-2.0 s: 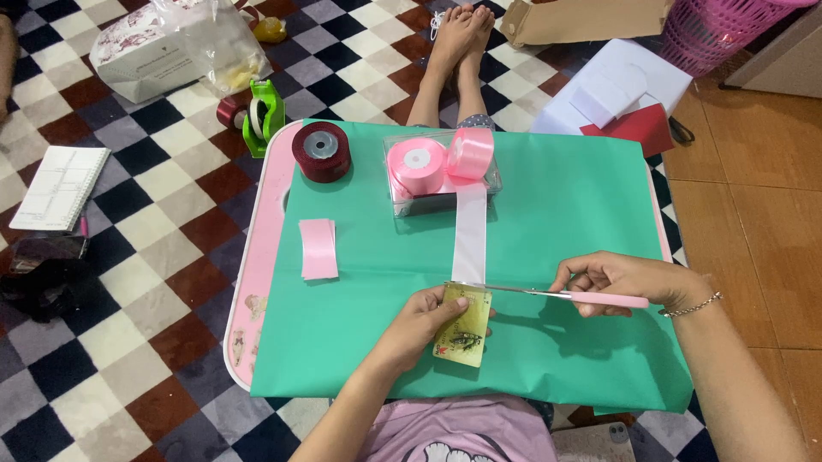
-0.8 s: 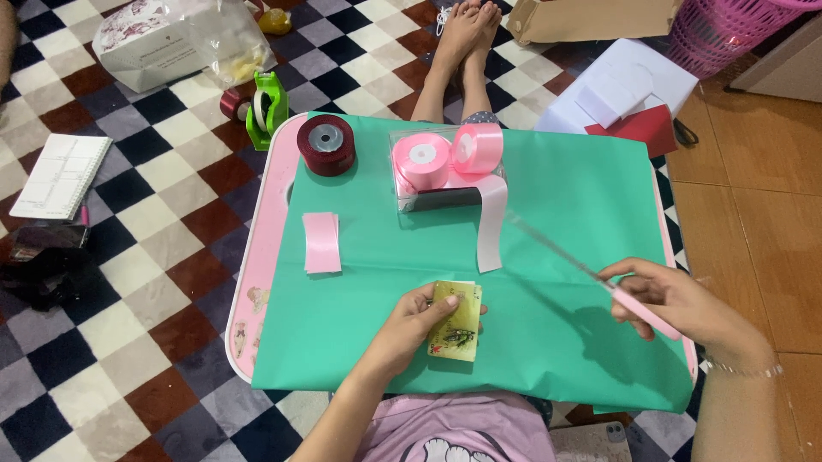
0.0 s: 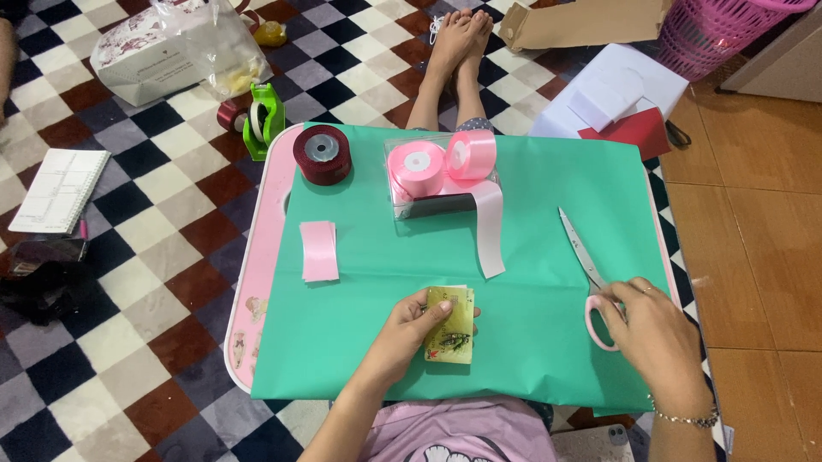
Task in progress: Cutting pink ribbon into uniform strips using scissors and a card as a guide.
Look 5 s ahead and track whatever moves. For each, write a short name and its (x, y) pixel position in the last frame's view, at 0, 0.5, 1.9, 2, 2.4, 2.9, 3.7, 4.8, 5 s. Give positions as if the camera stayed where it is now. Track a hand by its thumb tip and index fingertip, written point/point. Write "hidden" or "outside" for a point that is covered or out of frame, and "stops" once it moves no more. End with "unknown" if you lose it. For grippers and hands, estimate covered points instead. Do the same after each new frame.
gold plastic card: (450, 325) (454, 324) (484, 313) (484, 313) (487, 312) (510, 295) (484, 306) (471, 316) (470, 314)
pink ribbon unwinding from its roll: (489, 228) (489, 228) (489, 228) (489, 228) (489, 228) (490, 221) (471, 238) stops
cut pink ribbon strip: hidden (449, 286) (399, 304) (357, 274) (319, 250) stops
left hand: (451, 303)/(464, 297) (455, 304)/(461, 298) (395, 285)/(404, 280) (350, 257)/(353, 251) (319, 237)/(304, 211) (503, 234)/(491, 228) (464, 302)/(485, 305) (462, 313)/(473, 302) (460, 313)/(473, 302)
right hand: (596, 300)/(599, 303) (469, 332)/(483, 339) (501, 321)/(506, 328) (501, 322)/(506, 326) (504, 319)/(507, 324) (524, 306)/(524, 308) (502, 311)/(503, 315) (488, 320)/(493, 325) (487, 323)/(491, 321)

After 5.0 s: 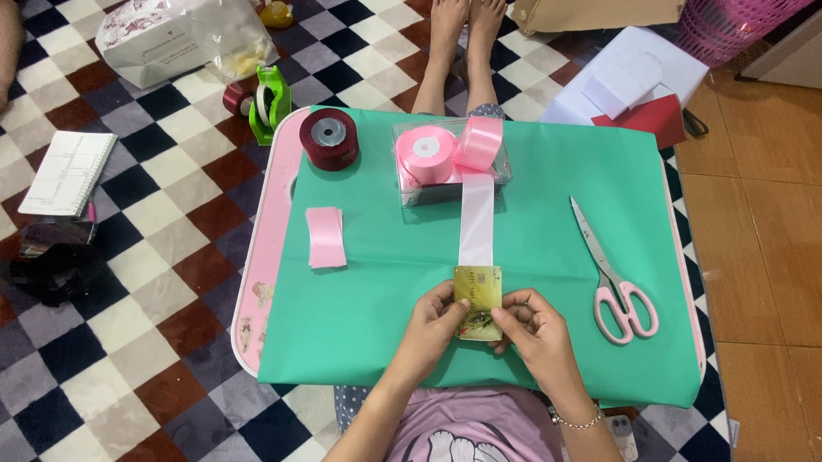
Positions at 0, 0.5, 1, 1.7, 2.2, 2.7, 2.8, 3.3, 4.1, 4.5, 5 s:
pink-handled scissors: (609, 276) (609, 276) (609, 276) (611, 279) (611, 303) (601, 305) (586, 301) (563, 287) (570, 290) (570, 290) (631, 261)
gold plastic card: (478, 303) (478, 304) (479, 303) (476, 315) (473, 315) (474, 316) (472, 316) (469, 316) stops
pink ribbon unwinding from its roll: (477, 221) (478, 222) (478, 222) (479, 225) (477, 224) (477, 225) (477, 225) (474, 224) (473, 226) (473, 226) (504, 218)
left hand: (468, 301)/(481, 290) (475, 291)/(482, 282) (475, 286)/(479, 277) (473, 297)/(481, 283) (470, 299)/(479, 286) (470, 298)/(480, 287) (470, 298)/(480, 287) (466, 298)/(477, 285) stops
right hand: (495, 312)/(498, 310) (486, 327)/(497, 334) (490, 328)/(501, 332) (613, 315)/(623, 277) (629, 330)/(602, 295) (614, 332)/(577, 312) (590, 319)/(568, 311) (574, 309)/(549, 294) (580, 315)/(556, 295) (581, 317)/(557, 296) (632, 292)/(621, 249)

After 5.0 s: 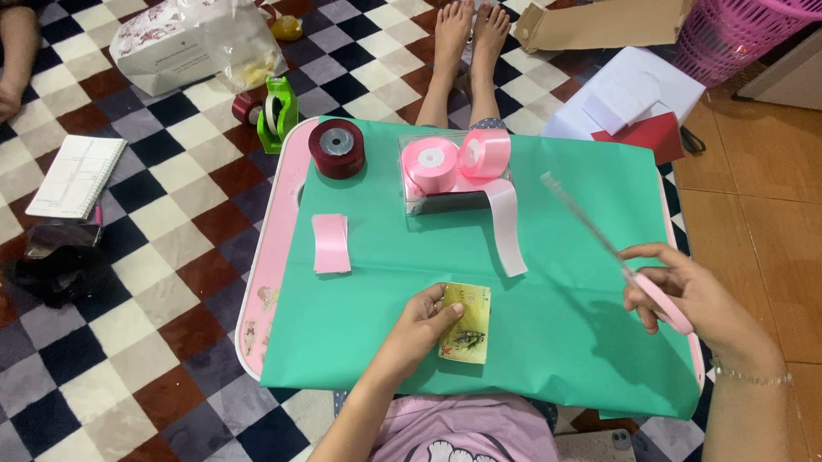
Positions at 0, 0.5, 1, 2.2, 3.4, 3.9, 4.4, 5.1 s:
pink-handled scissors: (629, 272) (595, 269) (589, 269) (596, 273) stops
gold plastic card: (465, 323) (463, 319) (461, 319) (490, 323) (514, 293) (496, 312) stops
left hand: (463, 305)/(470, 301) (460, 302)/(467, 297) (458, 302)/(466, 297) (330, 231)/(292, 206) (493, 306)/(518, 287) (491, 303)/(504, 291) (487, 301)/(495, 287) (482, 291)/(482, 290)
right hand: (630, 302)/(619, 260) (590, 302)/(605, 284) (581, 288)/(582, 278) (503, 317)/(506, 314) (527, 289)/(531, 280) (507, 307)/(508, 293) (507, 327)/(502, 309) (507, 332)/(501, 313)

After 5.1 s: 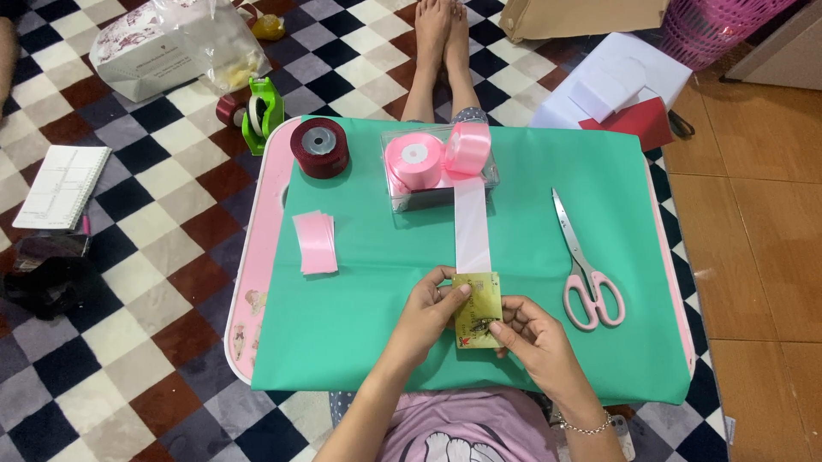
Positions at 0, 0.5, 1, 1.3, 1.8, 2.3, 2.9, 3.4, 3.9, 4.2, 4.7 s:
pink-handled scissors: (581, 262) (581, 262) (581, 265) (579, 266) (584, 303) (544, 291) (547, 293) (548, 295) stops
gold plastic card: (478, 311) (474, 312) (465, 318) (463, 321) (461, 322) (454, 322) stops
left hand: (467, 286)/(467, 285) (464, 287)/(472, 279) (458, 293)/(467, 281) (456, 295)/(467, 284) (455, 295)/(468, 284) (448, 294)/(460, 287) (453, 296)/(466, 293) (452, 298)/(465, 298) (450, 299)/(462, 298) stops
right hand: (494, 326)/(488, 307) (523, 320)/(514, 297) (574, 305)/(591, 262) (590, 292)/(572, 267) (603, 329)/(562, 314) (560, 313)/(530, 294) (558, 318)/(531, 297) (560, 317)/(535, 299) (562, 321)/(538, 302) stops

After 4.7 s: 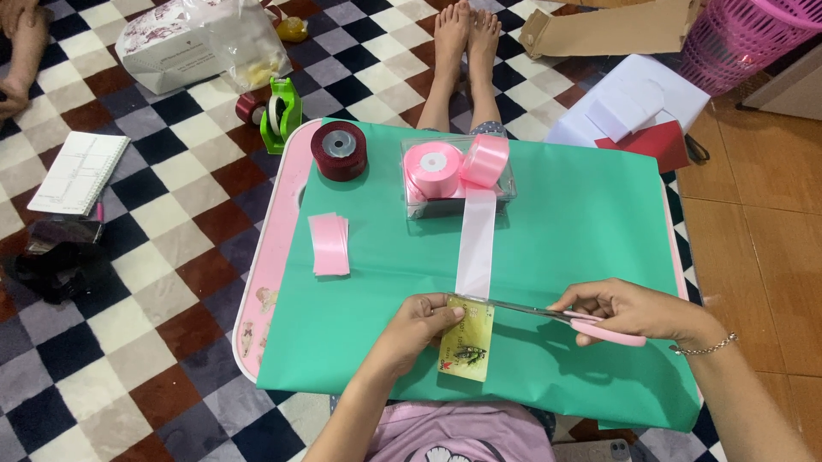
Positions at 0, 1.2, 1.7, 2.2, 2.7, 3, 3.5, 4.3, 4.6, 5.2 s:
pink-handled scissors: (565, 317) (612, 327) (638, 284) (612, 289) (607, 285) stops
gold plastic card: (466, 339) (458, 333) (452, 328) (455, 335) (489, 344) (501, 339) (535, 321) (593, 312) (595, 313) (506, 324)
pink ribbon unwinding from its roll: (477, 243) (508, 235) (508, 235) (508, 235) (508, 235) (508, 235) (508, 235) (510, 233) (506, 237) (496, 240)
cut pink ribbon strip: hidden hidden hidden (456, 291) (477, 307) (472, 338) (335, 255) stops
left hand: (463, 310)/(472, 314) (453, 306)/(459, 313) (446, 303)/(451, 305) (451, 308)/(452, 308) (487, 321)/(482, 319) (476, 320)/(468, 326) (324, 242)/(315, 238) (509, 247)/(505, 234) (498, 248)/(514, 240) (491, 310)/(508, 307)
right hand: (573, 342)/(550, 322) (613, 342)/(592, 324) (624, 304)/(642, 299) (612, 309)/(613, 310) (512, 343)/(517, 350) (524, 335)/(526, 340) (561, 322)/(557, 325) (619, 318)/(619, 322) (619, 318)/(620, 323) (528, 321)/(527, 322)

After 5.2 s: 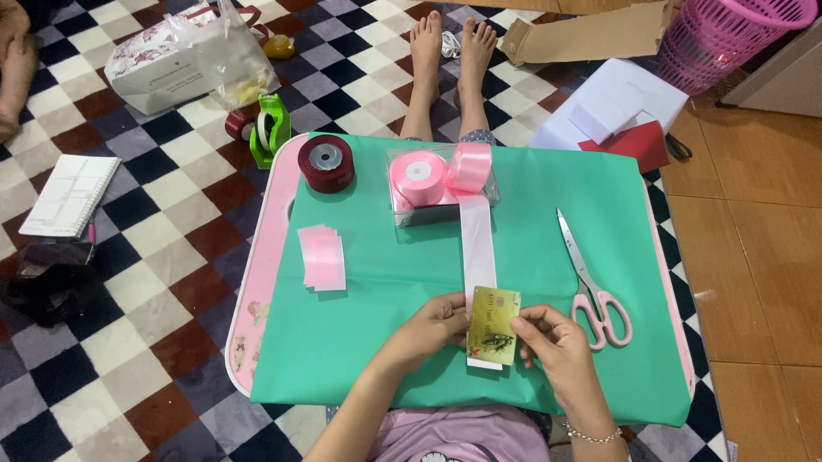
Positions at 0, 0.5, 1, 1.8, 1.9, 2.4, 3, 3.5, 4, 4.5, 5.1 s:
gold plastic card: (493, 326) (485, 331) (484, 333) (481, 337) (481, 338) (480, 338) (480, 338) (483, 337) (496, 335) stops
left hand: (477, 313)/(494, 309) (478, 315)/(492, 313) (476, 314)/(491, 312) (475, 323)/(488, 315) (474, 322)/(487, 315) (472, 323)/(486, 317) (472, 323)/(485, 318) (477, 324)/(490, 317) (473, 304)/(468, 277) (467, 267)/(473, 199) (456, 355)/(455, 299)
right hand: (514, 323)/(514, 324) (505, 325)/(504, 328) (504, 325)/(504, 328) (500, 333)/(502, 336) (500, 330)/(498, 337) (496, 338)/(494, 337) (497, 337)/(495, 338) (496, 335)/(495, 338) (510, 331)/(509, 338) stops

